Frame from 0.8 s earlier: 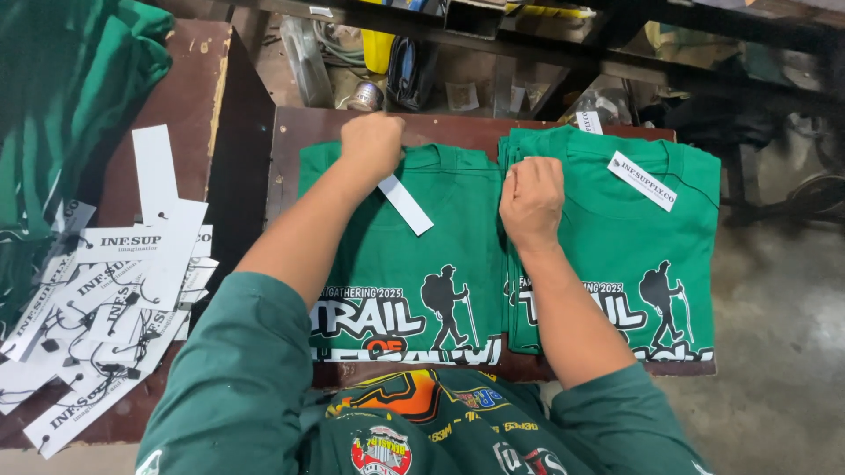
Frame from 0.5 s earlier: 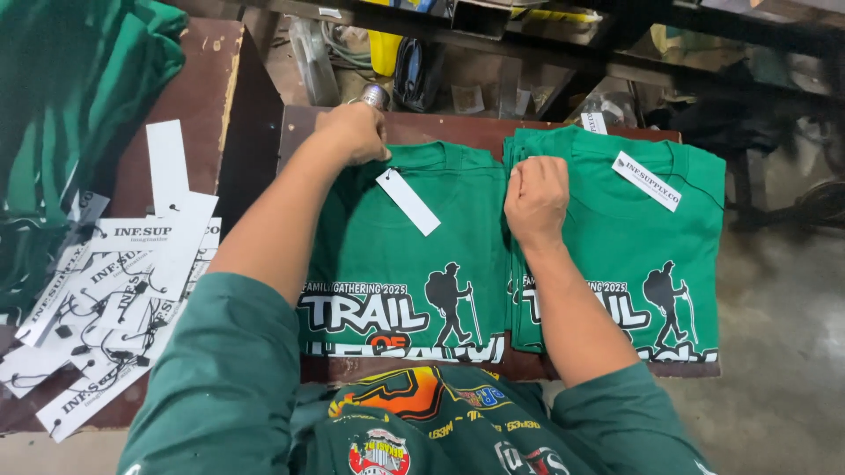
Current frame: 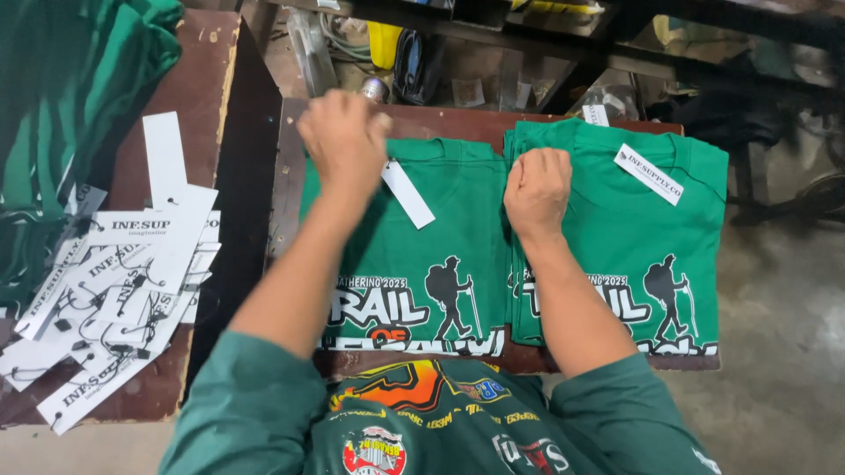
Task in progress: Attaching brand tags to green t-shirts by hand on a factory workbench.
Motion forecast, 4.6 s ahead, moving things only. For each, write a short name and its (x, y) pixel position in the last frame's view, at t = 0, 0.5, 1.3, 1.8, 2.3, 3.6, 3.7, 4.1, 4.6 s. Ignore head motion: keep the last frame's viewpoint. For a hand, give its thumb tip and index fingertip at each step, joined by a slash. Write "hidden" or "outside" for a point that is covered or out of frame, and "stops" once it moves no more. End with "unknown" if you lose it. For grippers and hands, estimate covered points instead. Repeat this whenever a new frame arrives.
white brand tag with black string: (408, 194) (388, 182) (384, 177) (387, 204) stops
left hand: (382, 122)/(366, 114) (402, 222)/(407, 219) (355, 179)/(350, 184) (454, 343)/(459, 311) (428, 308)/(431, 296) (337, 332)/(364, 310) (331, 337)/(358, 307) (373, 339)/(392, 317) (390, 321)/(410, 311)
right hand: (523, 161)/(523, 172) (528, 158)/(532, 164) (549, 167)/(550, 177) (551, 189)/(546, 188) (509, 233)/(510, 202) (454, 212)/(469, 175) (456, 213)/(470, 177) (446, 218)/(468, 176) (446, 222)/(466, 180)

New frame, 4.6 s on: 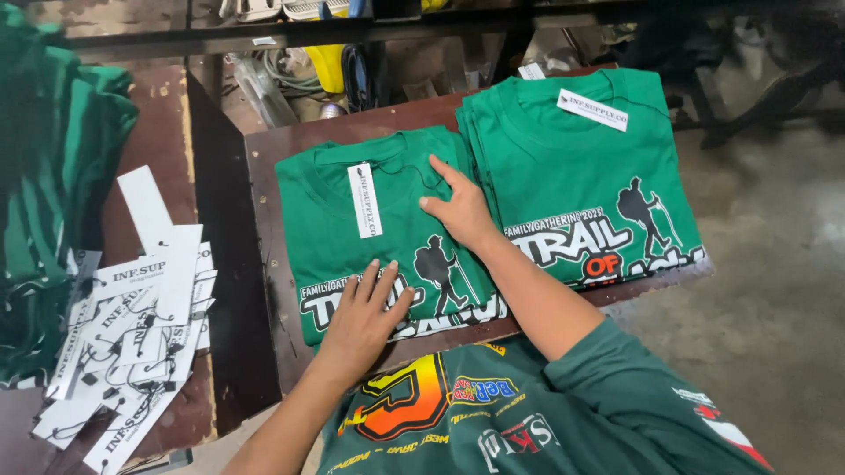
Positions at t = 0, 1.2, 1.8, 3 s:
folded green printed t-shirt: (388, 235) (400, 205) (600, 174) (591, 182)
white brand tag with black string: (364, 201) (369, 180) (591, 138) (576, 141)
left hand: (396, 303)/(411, 288) (372, 279)/(386, 250) (634, 243)/(646, 229) (522, 99)/(478, 77)
right hand: (424, 202)/(432, 159) (429, 153)/(418, 107) (654, 147)/(668, 99) (666, 133)/(691, 91)

